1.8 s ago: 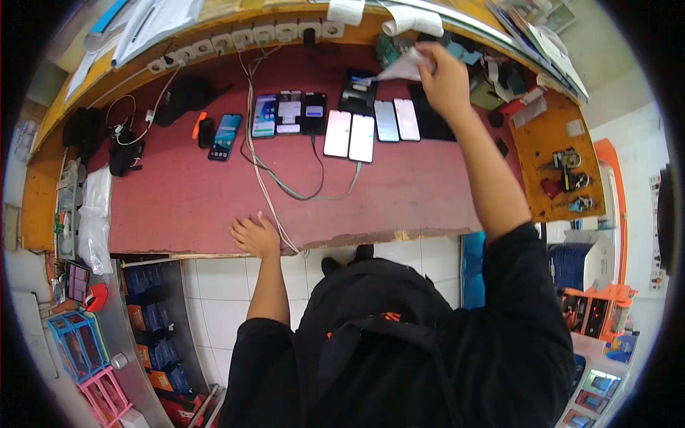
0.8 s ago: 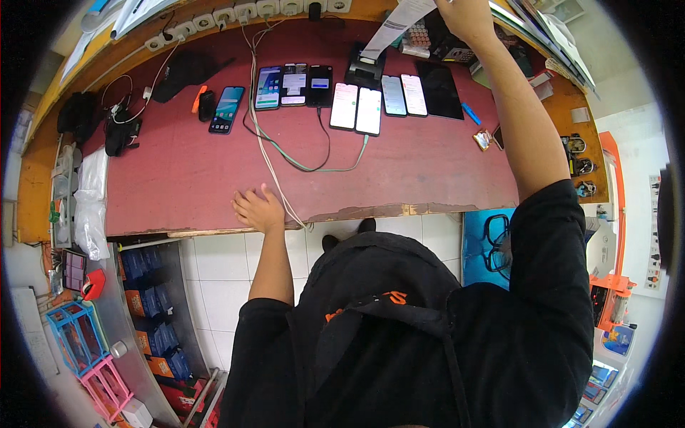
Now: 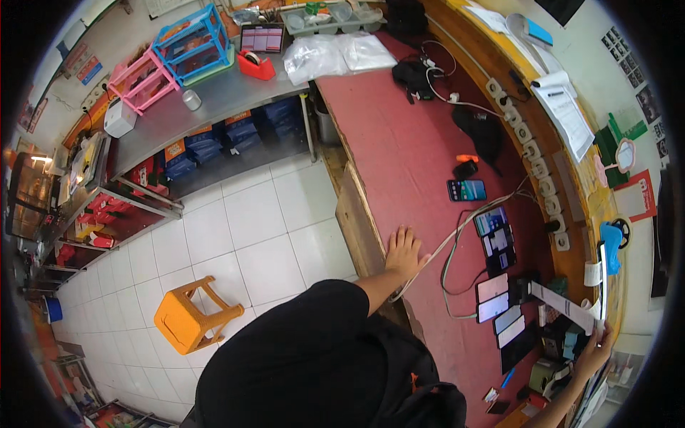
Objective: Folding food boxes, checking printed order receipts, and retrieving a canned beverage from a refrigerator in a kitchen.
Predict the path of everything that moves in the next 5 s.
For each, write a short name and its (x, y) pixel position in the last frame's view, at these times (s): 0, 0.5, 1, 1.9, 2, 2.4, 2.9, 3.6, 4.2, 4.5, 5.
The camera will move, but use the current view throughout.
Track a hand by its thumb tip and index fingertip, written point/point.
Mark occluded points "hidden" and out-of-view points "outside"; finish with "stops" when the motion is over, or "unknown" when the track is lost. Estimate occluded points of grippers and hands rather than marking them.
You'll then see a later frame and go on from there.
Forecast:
long printed order receipt: (563, 306) (561, 315) (454, 359) (533, 356) (526, 366) (487, 408) (507, 421) (501, 418) (477, 372) (495, 375) (536, 408)
right hand: (599, 331)/(606, 323) (575, 346)/(585, 337) (453, 389)/(460, 375) outside/(517, 416) outside/(522, 406) (497, 408)/(504, 398) (503, 424)/(504, 417) (503, 417)/(499, 413) (491, 370)/(491, 369) (497, 375)/(498, 376) (500, 374)/(503, 374)

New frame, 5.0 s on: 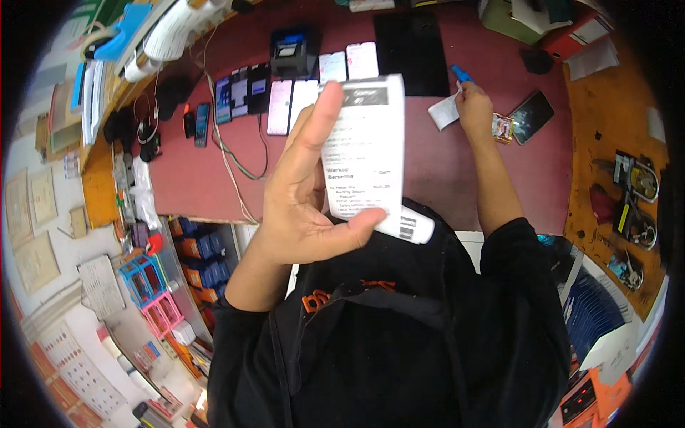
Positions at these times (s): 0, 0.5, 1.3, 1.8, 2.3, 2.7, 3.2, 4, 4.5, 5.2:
long printed order receipt: (364, 155) (362, 174) (317, 148) (288, 141) (296, 143) (291, 146) (271, 154) (274, 164) (284, 164) (292, 170)
short torn receipt slip: (444, 111) (456, 100) (474, 82) (476, 89) (466, 90) (459, 92) (460, 99) (459, 102) stops
left hand: (382, 211)/(333, 85) (393, 261)/(304, 82) (342, 270)/(246, 65) (251, 258)/(241, 63) (236, 288)/(253, 62) (231, 274)/(249, 78) (247, 221)/(224, 106) (264, 228)/(233, 114) (272, 226)/(241, 113) (286, 220)/(252, 124)
right hand: (462, 91)/(465, 84) (459, 87)/(460, 80) (456, 97)/(467, 73) (456, 104)/(475, 78) (445, 98)/(470, 77) (446, 95)/(460, 80) (450, 112)/(456, 97) (452, 114)/(457, 97) (450, 108)/(460, 92) (447, 115)/(455, 100)

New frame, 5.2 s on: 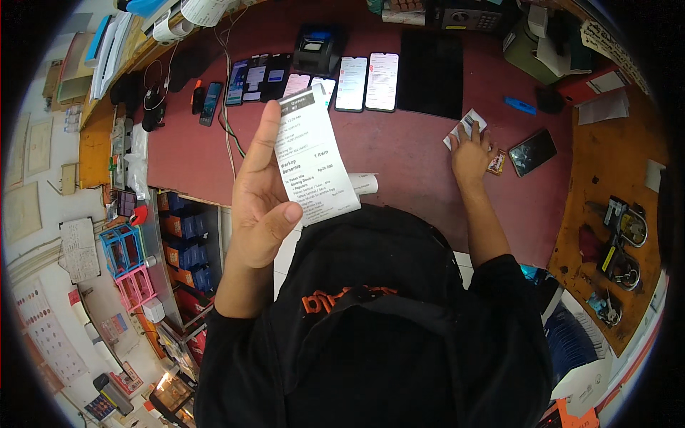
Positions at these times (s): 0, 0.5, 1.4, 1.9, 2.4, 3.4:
long printed order receipt: (311, 158) (316, 165) (299, 184) (232, 226) (204, 236) (285, 70)
short torn receipt slip: (464, 129) (463, 116) (449, 122) (436, 127) stops
left hand: (300, 205)/(277, 106) (310, 211)/(281, 110) (245, 191)/(252, 188) (217, 215)/(213, 205) (192, 224)/(189, 217) (218, 214)/(213, 212)
right hand: (453, 137)/(464, 124) (451, 119)/(469, 101) (408, 172)/(441, 94) (231, 206)/(241, 202) (196, 227)/(206, 220) (306, 1)/outside

